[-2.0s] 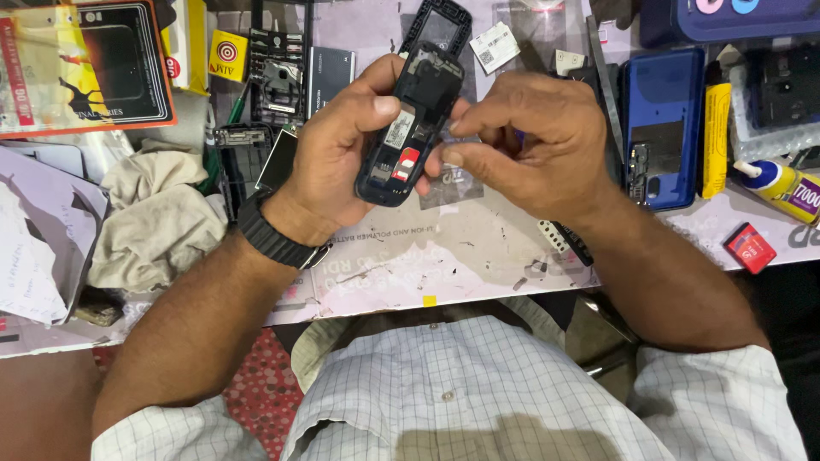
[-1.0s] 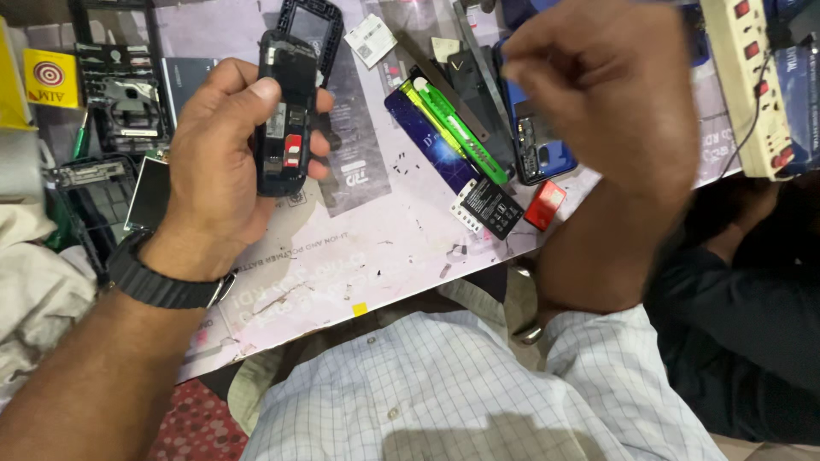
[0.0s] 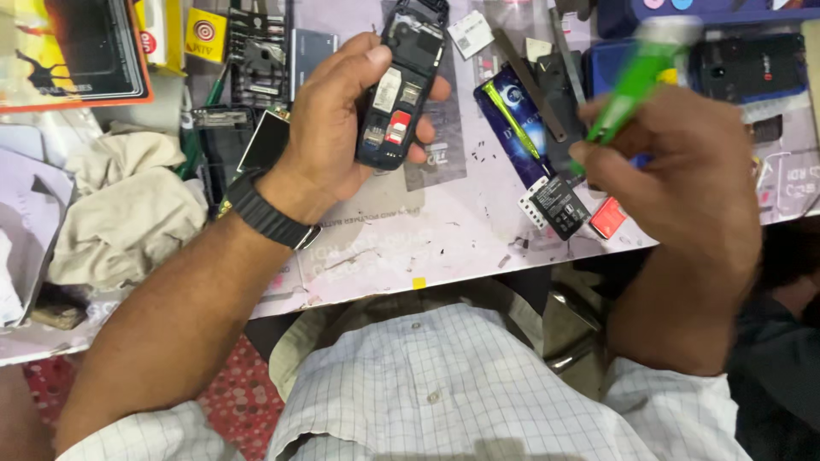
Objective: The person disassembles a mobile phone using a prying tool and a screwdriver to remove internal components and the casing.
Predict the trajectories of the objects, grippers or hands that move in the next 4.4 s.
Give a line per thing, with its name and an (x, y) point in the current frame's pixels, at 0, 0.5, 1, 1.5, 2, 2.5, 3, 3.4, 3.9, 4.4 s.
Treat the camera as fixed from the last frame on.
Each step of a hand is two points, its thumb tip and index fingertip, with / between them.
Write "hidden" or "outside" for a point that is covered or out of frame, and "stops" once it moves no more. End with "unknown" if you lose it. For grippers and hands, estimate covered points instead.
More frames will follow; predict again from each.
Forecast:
green pen-shaped tool: (628, 92) (523, 151) (506, 149) (479, 201) (521, 143) (513, 149) (510, 158) (493, 188) (515, 146) (511, 163)
right hand: (579, 150)/(589, 110) (449, 151)/(466, 133) (433, 153)/(450, 136) (428, 181)/(434, 171) (442, 146)/(460, 125) (440, 146)/(458, 129) (434, 155)/(454, 141) (425, 163)/(439, 156) (441, 145)/(458, 128) (436, 150)/(456, 134)

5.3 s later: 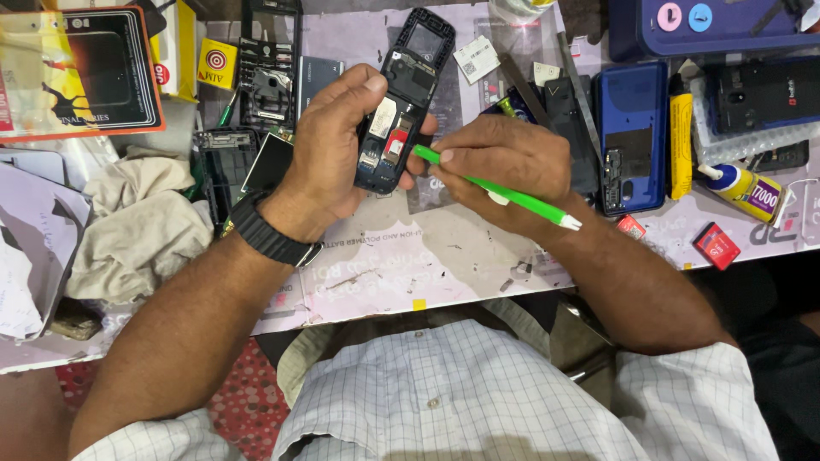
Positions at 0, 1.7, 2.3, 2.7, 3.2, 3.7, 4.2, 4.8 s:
black keypad phone body: (396, 122) (448, 146) (363, 84) (369, 79) (369, 73) (391, 79) (412, 73) (423, 89)
green pen-shaped tool: (497, 188) hidden (522, 122) (522, 129) hidden hidden hidden (535, 142)
red SIM card: (396, 142) hidden (450, 175) stops
left hand: (375, 77)/(403, 96) (480, 178)/(434, 148) (328, 24)/(385, 46) (335, 21)/(397, 46) (333, 25)/(383, 39) (401, 80)/(375, 83) (399, 96)/(397, 62) (410, 125)/(408, 82)

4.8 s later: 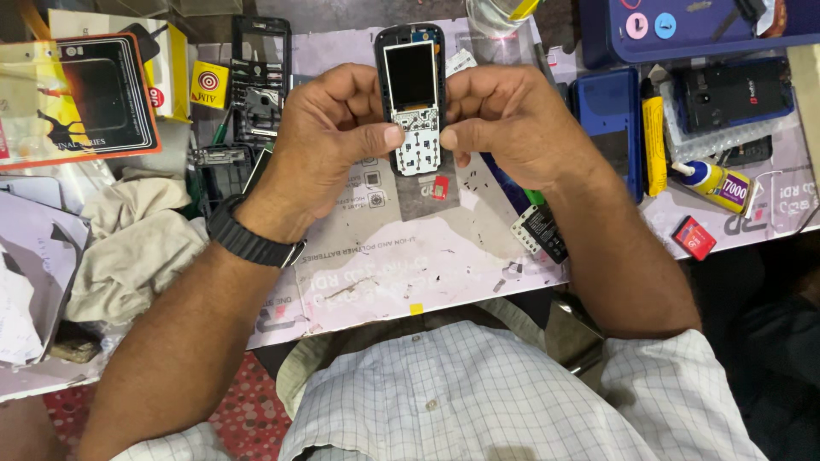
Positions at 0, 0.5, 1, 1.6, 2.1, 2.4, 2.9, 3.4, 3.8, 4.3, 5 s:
black keypad phone body: (413, 100) (408, 99) (411, 98) (406, 105) (380, 122) (382, 122) (385, 127) (388, 125) (386, 126) stops
flat dark metal prying blade: (525, 102) (525, 102) (525, 102) (525, 102) (525, 102) (525, 102) (525, 102) (525, 102) (525, 102) (520, 117) (632, 68)
left hand: (403, 133)/(399, 94) (405, 133)/(399, 107) (405, 112)/(408, 87) (403, 109)/(400, 58) (377, 106)/(397, 85) (380, 106)/(400, 82) (388, 107)/(402, 91) (391, 102)/(407, 93) (389, 96)/(406, 96) (389, 98)/(412, 93) (387, 110)/(411, 96)
right hand: (442, 137)/(429, 112) (442, 136)/(430, 109) (436, 133)/(429, 116) (436, 137)/(427, 124) (500, 86)/(500, 82) (543, 106)/(549, 104) (517, 166)/(526, 155) (583, 137)/(592, 124) (577, 142)/(585, 131) (545, 149)/(549, 133) (542, 119)/(555, 95)

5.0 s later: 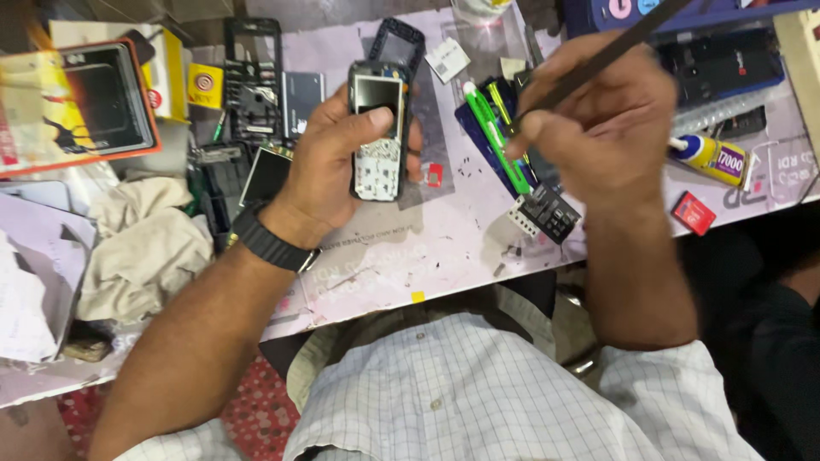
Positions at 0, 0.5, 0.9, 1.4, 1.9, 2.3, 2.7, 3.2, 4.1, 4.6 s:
black keypad phone body: (378, 131) (391, 150) (390, 146) (384, 136) (388, 142) (389, 143) (384, 144) (374, 133) stops
flat dark metal prying blade: (602, 61) (559, 63) (545, 91) (516, 95) (522, 92) (515, 95) (509, 98) (498, 136) (461, 161) (463, 155)
left hand: (381, 111)/(405, 96) (403, 148)/(419, 120) (395, 134)/(416, 120) (355, 91)/(410, 107) (361, 97)/(418, 113) (353, 96)/(415, 117) (344, 90)/(413, 120) (322, 81)/(403, 100) (332, 96)/(395, 112) (320, 87)/(400, 101)
right hand: (532, 114)/(543, 89) (463, 99)/(466, 92) (463, 118)/(476, 104) (440, 120)/(455, 104) (441, 118)/(456, 107) (439, 112)/(450, 110) (437, 115)/(446, 109) (432, 153)/(440, 147) (417, 161)/(427, 156) (413, 150)/(429, 140)

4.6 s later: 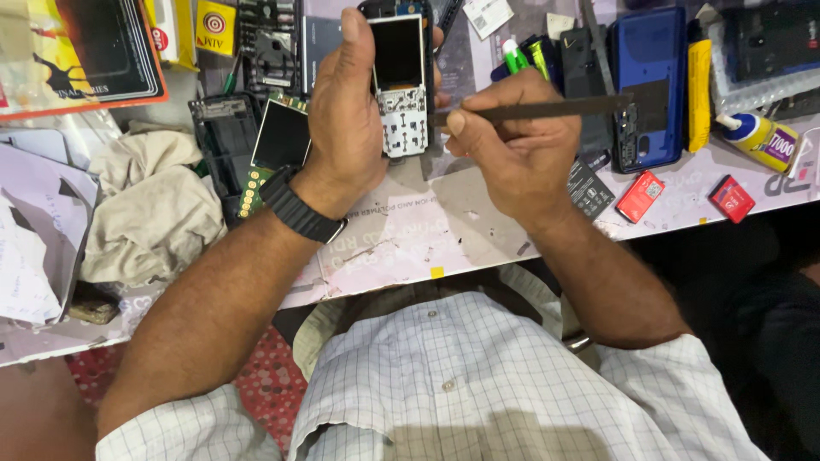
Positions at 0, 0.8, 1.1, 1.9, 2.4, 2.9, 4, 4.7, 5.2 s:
black keypad phone body: (401, 79) (408, 79) (396, 66) (402, 63) (386, 65) (391, 52) (397, 64) (376, 54) (384, 44)
flat dark metal prying blade: (530, 111) (523, 115) (534, 101) (555, 91) (567, 85) (569, 54) (552, 50) (524, 119) (509, 154)
left hand: (339, 12)/(432, 38) (361, 25)/(433, 47) outside/(426, 28) (342, 32)/(415, 50) (372, 31)/(411, 25) (375, 27)/(400, 28) (362, 11)/(433, 19) (323, 1)/(411, 7) (350, 14)/(415, 4)
right hand: (446, 100)/(467, 89) (446, 91)/(460, 87) (455, 88)/(460, 81) (661, 455)/outside (552, 147)/(568, 67) (552, 112)/(569, 80) (563, 108)/(567, 89) (494, 129)/(512, 108) (438, 134)/(448, 124)

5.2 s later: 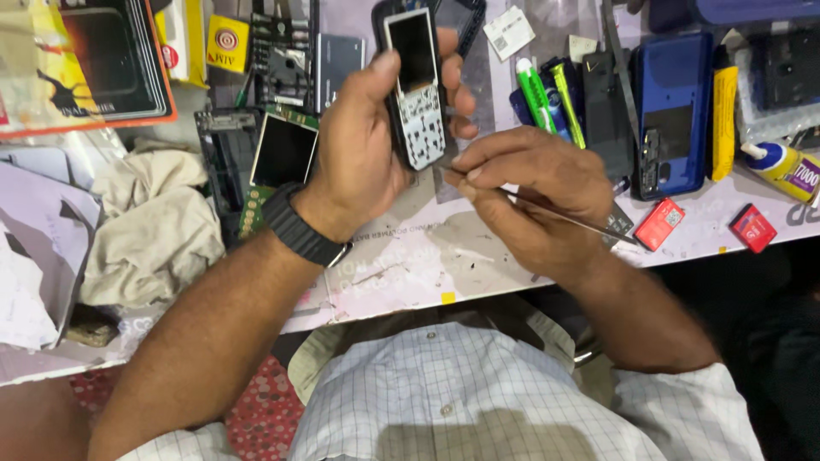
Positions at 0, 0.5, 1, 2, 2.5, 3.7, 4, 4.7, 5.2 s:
black keypad phone body: (414, 83) (422, 84) (434, 120) (432, 153) (435, 147) (435, 147) (438, 158) (442, 160) (446, 166)
flat dark metal prying blade: (541, 207) (550, 182) (578, 198) (539, 240) (542, 243) (580, 185) (662, 163) (561, 250) (499, 329)
left hand: (381, 54)/(448, 43) (415, 120)/(443, 46) (444, 168)/(449, 88) (458, 201)/(437, 124) (459, 193)/(436, 120) (451, 184)/(431, 121) (434, 193)/(453, 108) (438, 207)/(462, 122) (444, 216)/(466, 129)
right hand: (467, 180)/(480, 174) (466, 161)/(494, 148) (487, 177)/(505, 164) (475, 200)/(488, 189) (479, 204)/(486, 195) (519, 184)/(531, 175) (592, 177)/(606, 159) (542, 254)/(537, 238) (506, 227)/(515, 188)

